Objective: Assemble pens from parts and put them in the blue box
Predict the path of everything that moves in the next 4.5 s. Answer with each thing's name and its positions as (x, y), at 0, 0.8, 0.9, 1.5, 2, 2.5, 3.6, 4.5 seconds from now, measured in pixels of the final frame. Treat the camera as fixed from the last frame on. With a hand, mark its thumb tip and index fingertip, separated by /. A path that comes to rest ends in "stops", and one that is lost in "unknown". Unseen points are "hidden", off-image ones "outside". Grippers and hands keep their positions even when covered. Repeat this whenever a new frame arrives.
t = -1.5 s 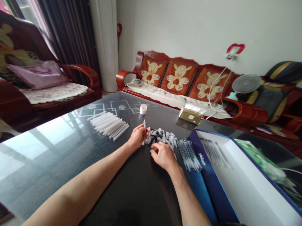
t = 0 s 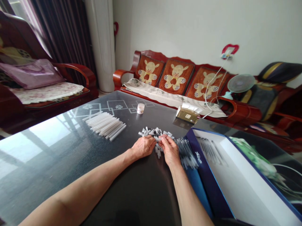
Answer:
translucent white pen barrel: (152, 137) (154, 137) (153, 136) (221, 148) (219, 154) hidden hidden hidden
left hand: (156, 142)/(154, 146) (155, 140)/(155, 140) (155, 140)/(155, 139) (154, 139)/(159, 132) (154, 140)/(159, 135) (149, 140)/(150, 139) unknown

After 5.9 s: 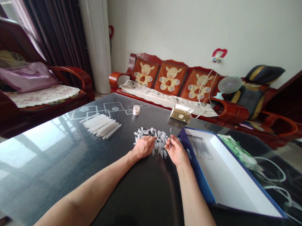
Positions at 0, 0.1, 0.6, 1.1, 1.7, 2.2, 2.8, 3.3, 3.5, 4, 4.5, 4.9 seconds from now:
thin pen ink refill: (170, 135) (169, 135) (162, 139) (156, 139) hidden hidden hidden hidden hidden hidden hidden hidden
small pen tip piece: hidden hidden hidden hidden hidden (160, 135) (160, 135) (159, 138) (159, 138) (157, 139) (158, 140) (159, 142)
left hand: (154, 142)/(156, 139) (154, 142)/(155, 139) (155, 141)/(155, 138) (155, 141)/(154, 141) (153, 141)/(158, 136) (149, 137)/(154, 131) (151, 138)/(154, 134) (154, 140)/(156, 138) (155, 141)/(157, 139) (154, 142)/(156, 142) (155, 141)/(157, 140) (156, 143)/(158, 141)
right hand: (171, 139)/(171, 136) (169, 138)/(171, 134) (170, 136)/(167, 138) (159, 139)/(158, 137) (166, 136)/(166, 136) (162, 138)/(159, 135) (161, 135)/(160, 133) (160, 140)/(160, 138) (159, 140)/(159, 138) (158, 141)/(158, 139) (159, 141)/(159, 140) (162, 141)/(159, 142)

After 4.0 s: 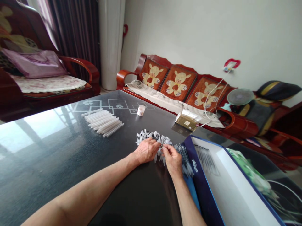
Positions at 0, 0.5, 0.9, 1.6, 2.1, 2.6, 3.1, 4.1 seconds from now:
translucent white pen barrel: (149, 145) (150, 146) (151, 147) (151, 147) (152, 146) (151, 146) (152, 146) (146, 129)
small pen tip piece: (162, 145) (162, 146) (164, 148) (163, 148) (163, 148) (163, 147) (164, 147) (148, 124)
left hand: (158, 148)/(159, 147) (159, 147)/(161, 145) (160, 149)/(162, 147) (161, 150)/(162, 147) (160, 150)/(162, 148) (160, 149)/(162, 148) (161, 149)/(164, 146) (150, 128)/(151, 128)
right hand: (163, 147)/(163, 145) (164, 147)/(163, 146) (167, 147)/(164, 148) (166, 149)/(164, 149) (166, 150)/(164, 149) (166, 149)/(163, 149) (166, 148)/(163, 149) (155, 157)/(152, 150)

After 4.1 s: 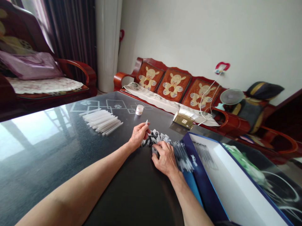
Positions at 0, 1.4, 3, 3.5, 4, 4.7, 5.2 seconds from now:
translucent white pen barrel: (145, 126) (153, 142) (173, 130) hidden hidden hidden hidden
translucent pen cap: (155, 150) (164, 141) hidden hidden hidden hidden hidden
left hand: (149, 125)/(150, 125) (158, 143)/(156, 146) (153, 136)/(156, 125) (152, 137)/(158, 132) (152, 138)/(157, 133) (120, 133)/(121, 134) (116, 132)/(124, 133)
right hand: (155, 153)/(152, 146) (165, 142)/(165, 139) (186, 139)/(183, 137) unknown

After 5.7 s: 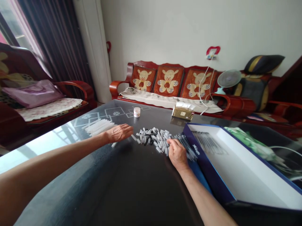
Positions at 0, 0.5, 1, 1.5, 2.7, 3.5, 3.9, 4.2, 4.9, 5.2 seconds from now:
translucent white pen barrel: (133, 137) (146, 139) (146, 141) (147, 140) (143, 141) (143, 141) (143, 141) stops
thin pen ink refill: hidden hidden hidden hidden (169, 139) (161, 140) hidden hidden hidden hidden
small translucent pen sleeve: hidden hidden hidden hidden hidden hidden hidden (159, 149) (162, 141) (160, 142)
left hand: (131, 134)/(131, 136) (153, 144)/(156, 141) (156, 145)/(156, 142) (156, 145)/(158, 141) (156, 142)/(155, 140) (156, 143)/(157, 140) (154, 142)/(158, 136) (154, 141)/(158, 137) (155, 142)/(158, 138) (156, 143)/(158, 141)
right hand: (173, 145)/(166, 141) (180, 146)/(179, 142) (176, 147)/(178, 150) (177, 147)/(178, 149) (172, 137)/(170, 138) (170, 138)/(171, 138) (161, 144)/(158, 143) (158, 149)/(158, 148) (163, 140)/(165, 139) (163, 141)/(165, 139)

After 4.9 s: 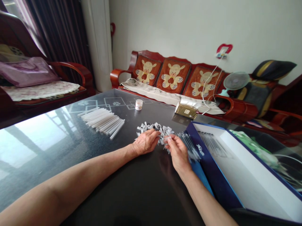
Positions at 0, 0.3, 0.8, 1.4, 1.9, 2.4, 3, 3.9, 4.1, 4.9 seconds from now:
translucent white pen barrel: (147, 137) (147, 138) (148, 138) (146, 131) (144, 129) (143, 130) (146, 134) (147, 135) stops
small pen tip piece: hidden hidden hidden hidden hidden (154, 135) (163, 132) (161, 134) stops
left hand: (159, 138)/(162, 135) (160, 140)/(162, 138) (158, 142)/(164, 138) (155, 134)/(158, 128) (149, 127)/(151, 122) (150, 127)/(152, 123) (157, 134)/(159, 131) (158, 137)/(159, 134) stops
right hand: (168, 138)/(169, 136) (168, 138)/(170, 137) (168, 139)/(170, 137) (172, 143)/(168, 139) (164, 142)/(160, 141) (155, 136)/(153, 136) (164, 134)/(164, 131) (162, 136)/(162, 134) (163, 136)/(162, 135) (164, 135)/(162, 139)

